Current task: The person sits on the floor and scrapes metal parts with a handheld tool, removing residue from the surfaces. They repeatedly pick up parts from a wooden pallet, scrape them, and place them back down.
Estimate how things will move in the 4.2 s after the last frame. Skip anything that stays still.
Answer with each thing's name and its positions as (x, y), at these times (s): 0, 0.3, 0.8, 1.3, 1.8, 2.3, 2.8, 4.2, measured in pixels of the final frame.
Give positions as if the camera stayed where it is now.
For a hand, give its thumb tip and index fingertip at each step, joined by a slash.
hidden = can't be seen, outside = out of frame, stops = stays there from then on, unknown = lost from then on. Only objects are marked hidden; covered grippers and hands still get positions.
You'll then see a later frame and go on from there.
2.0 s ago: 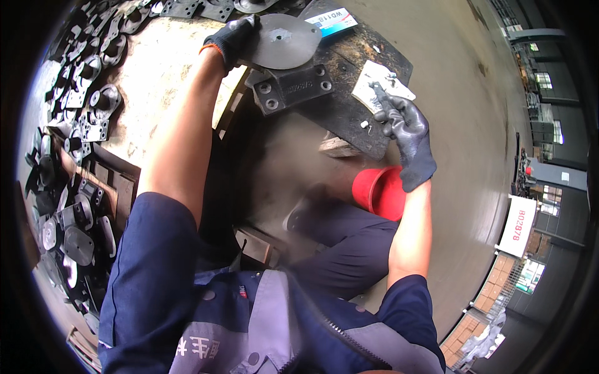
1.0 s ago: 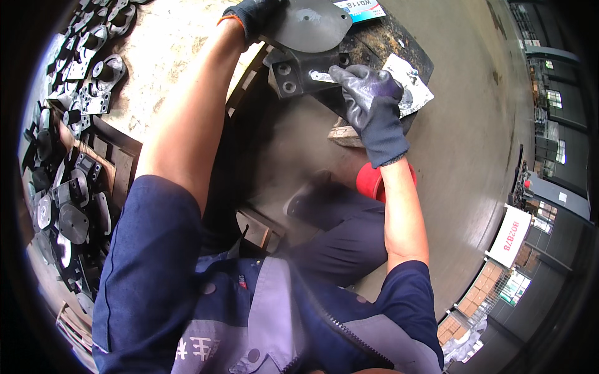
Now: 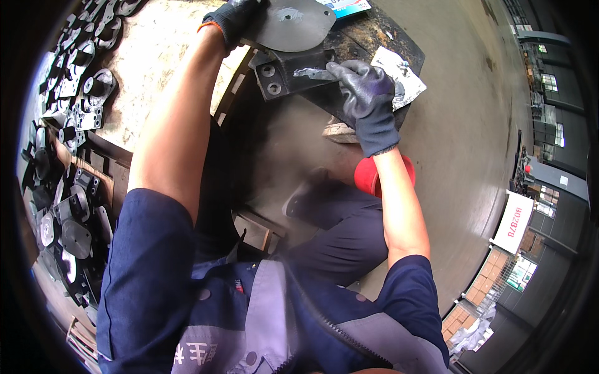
small metal scraper blade: (322, 74) (329, 73) (334, 81) (329, 85) (315, 87) (321, 81) (327, 82) (401, 114)
left hand: (256, 28)/outside (256, 29)/outside (271, 11)/(259, 7) (256, 18)/outside (256, 21)/(255, 1) (261, 22)/(258, 2) outside/(261, 16) outside/(261, 10)
right hand: (342, 77)/(333, 70) (354, 77)/(339, 66) (346, 98)/(343, 84) (330, 99)/(332, 92) (315, 103)/(319, 93) (327, 100)/(326, 93) (326, 98)/(331, 89) (400, 128)/(400, 121)

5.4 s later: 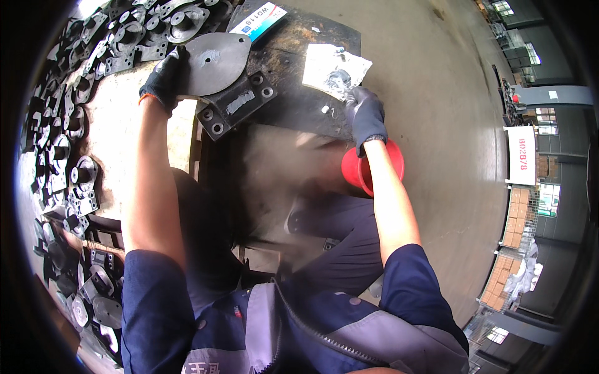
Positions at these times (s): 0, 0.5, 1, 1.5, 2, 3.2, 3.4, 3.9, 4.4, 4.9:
black metal mount with oval plate: (224, 82) (231, 79) (233, 78) (234, 78) (233, 79) (235, 79) (231, 79) stops
small metal scraper blade: (347, 89) (344, 93) (269, 92) (265, 95) (268, 95) (239, 114) (246, 115) (264, 99) (251, 105) (239, 115)
left hand: (180, 47)/(190, 58) (184, 48)/(191, 58) (191, 49)/(194, 55) (190, 49)/(194, 57) (192, 48)/(194, 57) (189, 54)/(193, 53) (192, 49)/(194, 57) (190, 49)/(194, 54) (194, 53)/(190, 55) (195, 50)/(193, 55)
right hand: (350, 96)/(353, 95) (342, 100)/(340, 101) (287, 112)/(279, 96) (290, 120)/(278, 102) (283, 114)/(276, 97) (255, 135)/(246, 123) (263, 131)/(257, 118) (273, 123)/(272, 107) (261, 128)/(260, 115) (253, 135)/(247, 128)

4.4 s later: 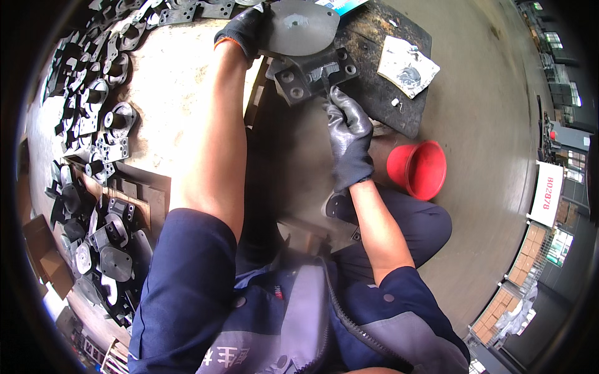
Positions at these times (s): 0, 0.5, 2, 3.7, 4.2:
small metal scraper blade: (327, 81) (315, 88) (329, 78) (301, 86) (334, 78)
left hand: (274, 16)/(266, 17) (279, 13)/(271, 18) (259, 27)/(261, 11) (267, 16)/(269, 17) (267, 12)/(268, 20)
right hand: (332, 106)/(334, 93) (325, 111)/(321, 102) (342, 106)/(337, 86) (318, 106)/(316, 106) (348, 98)/(343, 87)

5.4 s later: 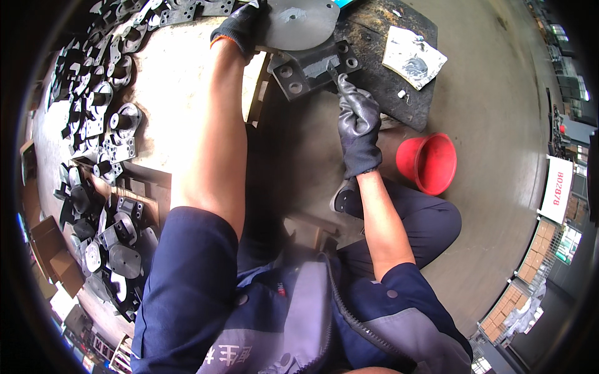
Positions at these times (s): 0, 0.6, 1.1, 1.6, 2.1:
small metal scraper blade: (333, 73) (312, 83) (331, 71) (305, 82) (340, 80)
right hand: (348, 94)/(342, 85) (328, 104)/(323, 95) (344, 94)/(340, 84) (322, 106)/(319, 98) (344, 107)/(347, 87)

